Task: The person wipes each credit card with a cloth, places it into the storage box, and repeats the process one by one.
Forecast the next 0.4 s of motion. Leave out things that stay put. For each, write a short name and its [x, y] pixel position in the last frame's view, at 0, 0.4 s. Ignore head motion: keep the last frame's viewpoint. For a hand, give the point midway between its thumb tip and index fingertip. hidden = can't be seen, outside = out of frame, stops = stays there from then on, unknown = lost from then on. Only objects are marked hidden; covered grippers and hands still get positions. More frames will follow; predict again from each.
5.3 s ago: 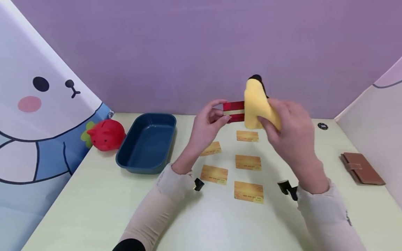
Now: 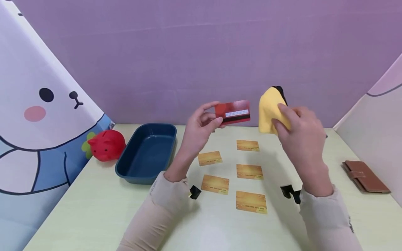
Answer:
yellow cloth with black trim: [273, 110] [256, 111]
right hand: [276, 113] [261, 117]

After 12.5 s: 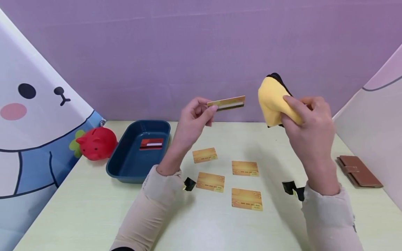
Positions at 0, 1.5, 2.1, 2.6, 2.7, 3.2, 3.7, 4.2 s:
gold credit card: [227, 104] [233, 106] [236, 109] [236, 109] [237, 109] [236, 104] [233, 106] [232, 108]
yellow cloth with black trim: [275, 100] [267, 100] [261, 103] [260, 104] [262, 104] [275, 101] [264, 100] [257, 103]
left hand: [215, 107] [220, 105] [226, 108] [227, 109] [227, 109] [220, 103] [220, 105] [224, 107]
right hand: [286, 105] [279, 107] [271, 110] [269, 111] [271, 111] [285, 107] [274, 108] [266, 112]

